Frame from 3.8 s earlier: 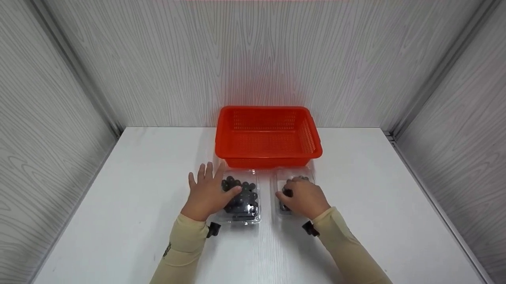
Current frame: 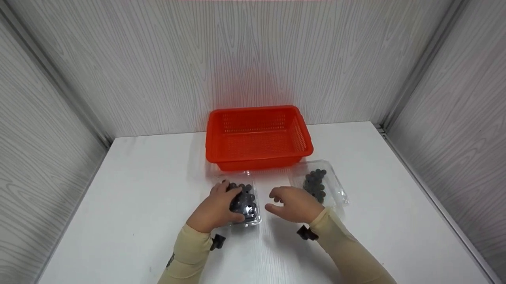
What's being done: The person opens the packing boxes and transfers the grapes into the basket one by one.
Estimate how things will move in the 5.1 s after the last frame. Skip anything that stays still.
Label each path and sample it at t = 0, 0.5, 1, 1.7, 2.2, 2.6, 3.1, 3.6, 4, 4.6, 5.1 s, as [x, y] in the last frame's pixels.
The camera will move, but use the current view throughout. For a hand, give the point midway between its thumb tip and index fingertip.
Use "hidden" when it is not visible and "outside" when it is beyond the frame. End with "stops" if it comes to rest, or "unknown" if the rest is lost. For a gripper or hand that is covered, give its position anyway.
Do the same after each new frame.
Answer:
clear plastic clamshell box: [240, 200] [255, 195] stops
bunch of dark grapes: [241, 200] [255, 196] [259, 194] stops
left hand: [239, 199] [255, 196] [259, 194] [259, 192] [249, 184] stops
right hand: [265, 198] [265, 203] [267, 201] [265, 202] [268, 201] [269, 205] [271, 204] [272, 206] stops

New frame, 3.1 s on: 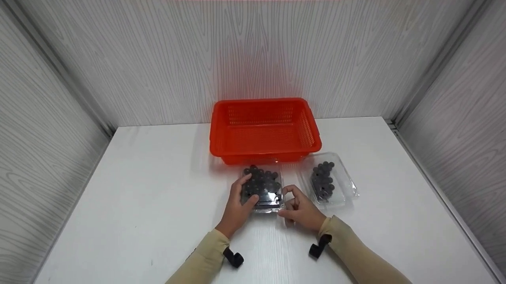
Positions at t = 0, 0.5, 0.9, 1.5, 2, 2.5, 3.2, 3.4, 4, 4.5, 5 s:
left hand: [252, 180] [252, 180] [252, 181] [252, 181] [252, 181] [252, 181] [253, 181] [252, 181] [265, 188] [271, 192] [272, 191]

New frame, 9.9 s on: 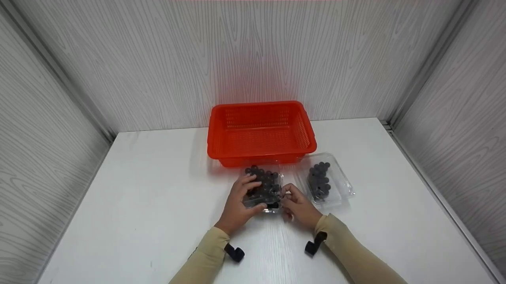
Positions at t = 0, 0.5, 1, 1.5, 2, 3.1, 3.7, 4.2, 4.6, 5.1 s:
clear plastic clamshell box: [263, 188] [262, 187] [264, 189] [264, 189] [264, 189] [262, 191] [258, 193] [255, 192] [250, 192] [245, 194]
left hand: [261, 190] [257, 186] [264, 192] [270, 189] [283, 188] [277, 191] [264, 186] [242, 181] [214, 179] [199, 184]

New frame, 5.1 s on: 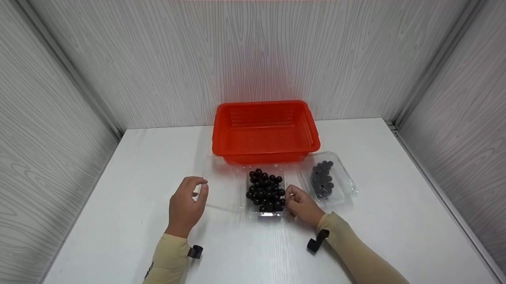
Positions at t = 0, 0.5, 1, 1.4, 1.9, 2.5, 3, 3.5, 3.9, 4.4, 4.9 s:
left hand: [204, 179] [207, 201] [210, 202] [210, 195] [235, 196] [242, 200] [246, 203] [245, 205] [247, 202] stops
right hand: [284, 199] [283, 198] [282, 193] [282, 186] [264, 185] [260, 193] [257, 199] [258, 200] [260, 201] [259, 194] [257, 193]

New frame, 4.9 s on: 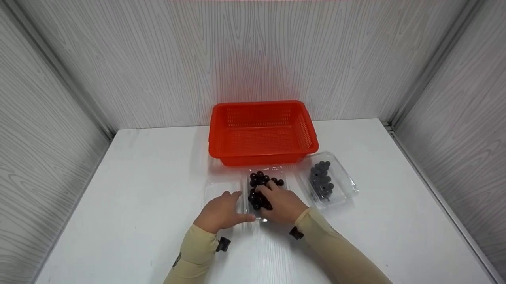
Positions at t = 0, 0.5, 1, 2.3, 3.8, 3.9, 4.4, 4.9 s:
bunch of dark grapes: [264, 190] [263, 188] [263, 186] [268, 172] [271, 168] [272, 167] [280, 161] [284, 158]
left hand: [244, 202] [246, 203] [244, 203] [247, 196] [251, 195] stops
right hand: [255, 196] [255, 193] [254, 186] [264, 170] [269, 165] [270, 164] [278, 158] [281, 154]

